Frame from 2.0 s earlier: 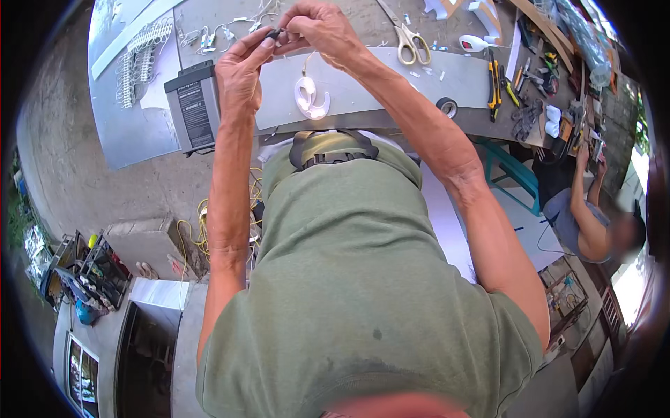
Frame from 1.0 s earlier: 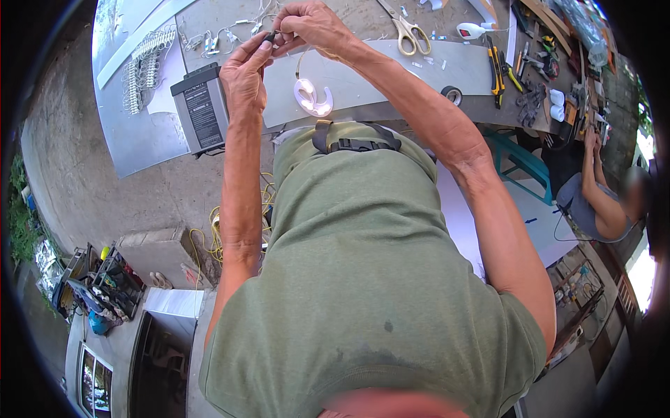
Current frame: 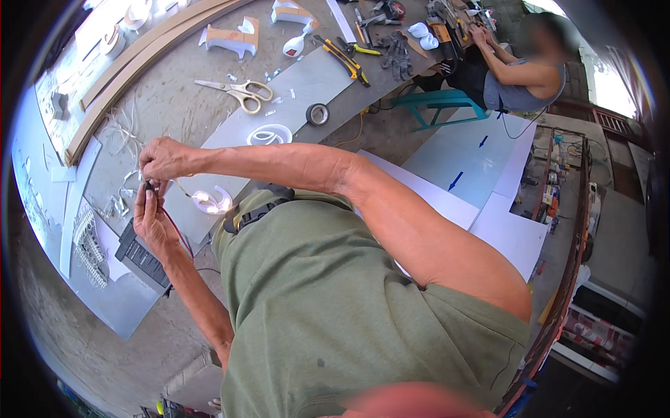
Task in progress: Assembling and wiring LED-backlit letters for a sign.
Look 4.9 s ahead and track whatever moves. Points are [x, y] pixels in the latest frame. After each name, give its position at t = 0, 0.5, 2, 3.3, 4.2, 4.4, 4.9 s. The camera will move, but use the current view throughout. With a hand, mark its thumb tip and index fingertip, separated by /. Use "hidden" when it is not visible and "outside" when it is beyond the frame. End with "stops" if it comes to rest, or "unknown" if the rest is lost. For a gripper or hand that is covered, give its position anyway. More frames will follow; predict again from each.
white e-shaped LED backplate with wire: [211, 201] [211, 201] [211, 201] [238, 147] [272, 136] stops
black test clips on red lead: [149, 186] [147, 188] [163, 189] stops
left hand: [148, 194]/[143, 184] [146, 194]/[143, 184] [164, 202]/[154, 193] [211, 181]/[208, 173] [244, 138]/[245, 123] [245, 141]/[248, 133] [259, 139]/[254, 130]
right hand: [149, 174]/[147, 179] [146, 176]/[145, 180] [216, 170]/[206, 160] [253, 144]/[250, 134] [285, 122]/[280, 117] [282, 124]/[279, 119] [279, 125]/[277, 118]

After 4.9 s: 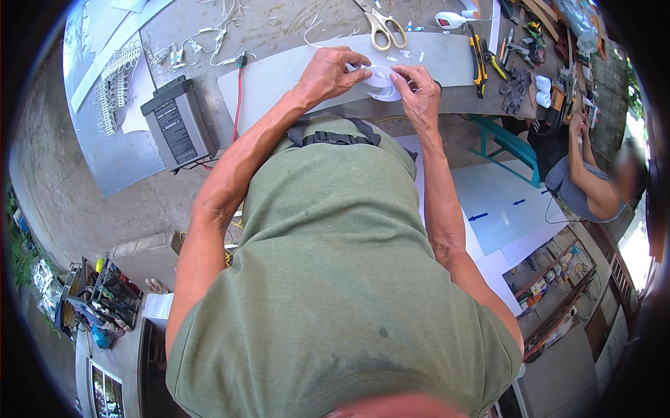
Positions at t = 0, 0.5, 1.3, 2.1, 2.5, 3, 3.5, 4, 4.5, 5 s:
white e-shaped LED backplate with wire: [381, 83] [382, 84] [383, 85] [375, 81] [372, 73] [335, 79] [311, 97] [296, 102] [262, 136] [270, 139]
white letter e shell with brown face: [383, 88] [385, 88] [385, 88] [374, 84] [366, 72] [332, 77] [311, 90] [295, 96] [259, 131] [269, 134]
left hand: [368, 75]/[367, 63] [369, 80]/[371, 64] [369, 78]/[366, 65] [368, 74]/[362, 37] [361, 73]/[320, 40] [336, 65]/[320, 48] [310, 86]/[307, 55] [294, 81]/[295, 60] [267, 115]/[266, 97] [281, 124]/[270, 105]
right hand: [393, 76]/[394, 68] [391, 75]/[396, 67] [377, 105]/[397, 76] [369, 90]/[376, 68] [362, 78]/[375, 59] [333, 80]/[344, 52] [326, 90]/[326, 72] [310, 90]/[313, 75] [300, 65]/[300, 71] [245, 74]/[267, 75]

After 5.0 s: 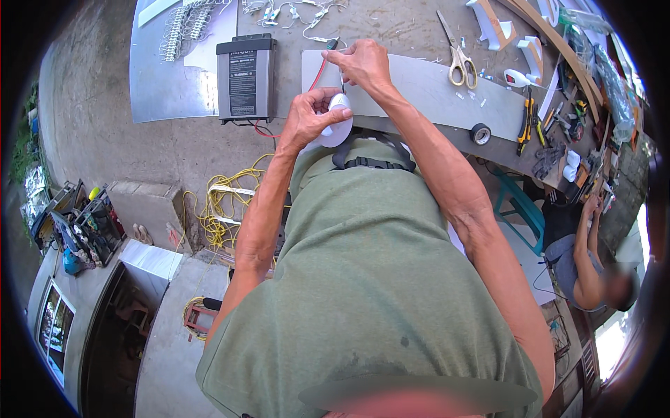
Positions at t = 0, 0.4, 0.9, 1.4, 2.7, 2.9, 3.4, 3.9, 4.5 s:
white e-shaped LED backplate with wire: [334, 125] [343, 115] [372, 96] stops
white letter e shell with brown face: [336, 119] [344, 108] [372, 91] [371, 93] stops
left hand: [349, 115]/[340, 95] [358, 103]/[350, 84] [385, 83]/[370, 71] [382, 85]/[364, 69] [359, 41]/[352, 39] [358, 28]/[359, 32] [356, 33]/[355, 36] [371, 86]/[354, 71] [368, 91]/[357, 77]
right hand: [328, 57]/[346, 67] [392, 57]/[390, 46] [412, 35]/[406, 43] [374, 32]/[379, 30] [375, 34]/[366, 32] [369, 41]/[363, 36] [359, 40]/[357, 23] [375, 44]/[379, 27] [376, 90]/[379, 78]

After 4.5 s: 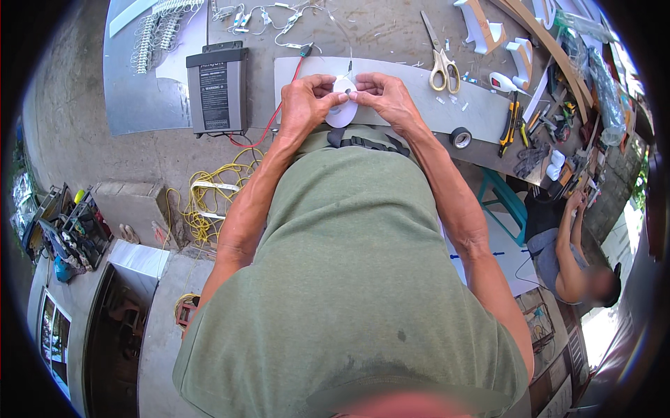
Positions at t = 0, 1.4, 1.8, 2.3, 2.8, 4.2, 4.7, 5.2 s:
white letter e shell with brown face: [341, 101] [368, 66] [359, 74] [361, 104] [359, 108] [345, 97] stops
left hand: [343, 96]/[332, 80] [381, 85]/[368, 48] [383, 97]/[362, 62] [367, 121]/[362, 64] [361, 123]/[359, 71] [339, 98]/[325, 83] stops
right hand: [352, 95]/[356, 80] [375, 62]/[385, 43] [376, 80]/[378, 61] [377, 107]/[376, 74] [373, 103]/[369, 80] [357, 87]/[365, 78] [359, 102]/[363, 91] [392, 59]/[391, 56]

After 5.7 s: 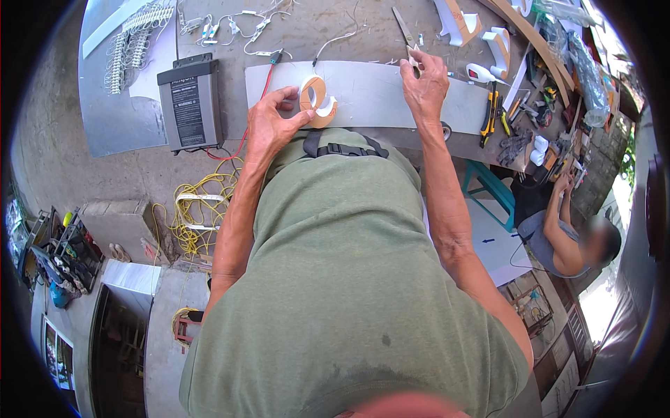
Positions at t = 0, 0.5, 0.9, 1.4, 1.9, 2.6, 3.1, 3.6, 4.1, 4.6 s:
cream-handled scissors: [412, 52] [412, 52] [412, 52] [412, 52] [412, 64] [316, 103] [326, 105] stops
left hand: [312, 114]/[293, 90] [309, 114]/[297, 90] [308, 114]/[296, 90] [309, 113]/[296, 89] [314, 114]/[297, 97] [316, 118]/[300, 106] [268, 98]/[262, 92] [277, 60]/[266, 52] [279, 58]/[272, 50] [273, 57]/[275, 47]
right hand: [401, 63]/[413, 51] [398, 69]/[419, 55] [428, 116]/[449, 105] [437, 100]/[449, 92] [409, 66]/[418, 58] [324, 114]/[323, 94] [365, 50]/[370, 38] [347, 18]/[349, 12] [328, 14]/[325, 14] [307, 20]/[307, 26]

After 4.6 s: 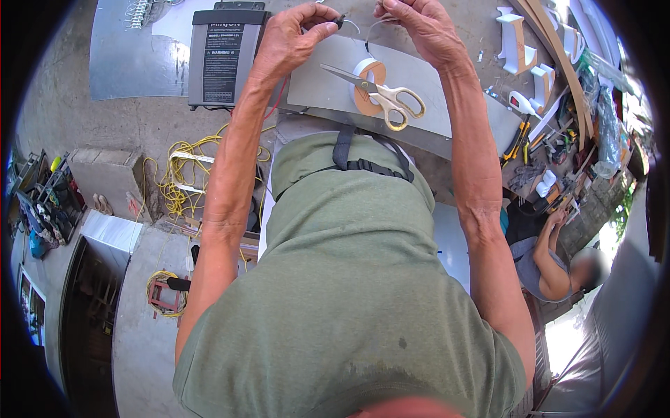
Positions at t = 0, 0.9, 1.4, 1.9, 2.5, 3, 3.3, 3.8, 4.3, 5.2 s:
left hand: [333, 27]/[336, 16] [327, 35]/[334, 22] [328, 37]/[335, 25] [329, 38]/[335, 26] [331, 42]/[327, 8] [329, 38]/[329, 12] [330, 39]/[331, 13] [327, 37]/[328, 12] [323, 36]/[322, 10] [321, 32]/[319, 7]
right hand: [385, 0]/[379, 6] [365, 21]/[361, 27] [359, 27]/[355, 30] [352, 30]/[351, 28] [353, 26]/[348, 24] [354, 25]/[347, 24] [354, 25]/[347, 25] [353, 20]/[347, 22] [345, 22]/[337, 23] [342, 19]/[333, 22]

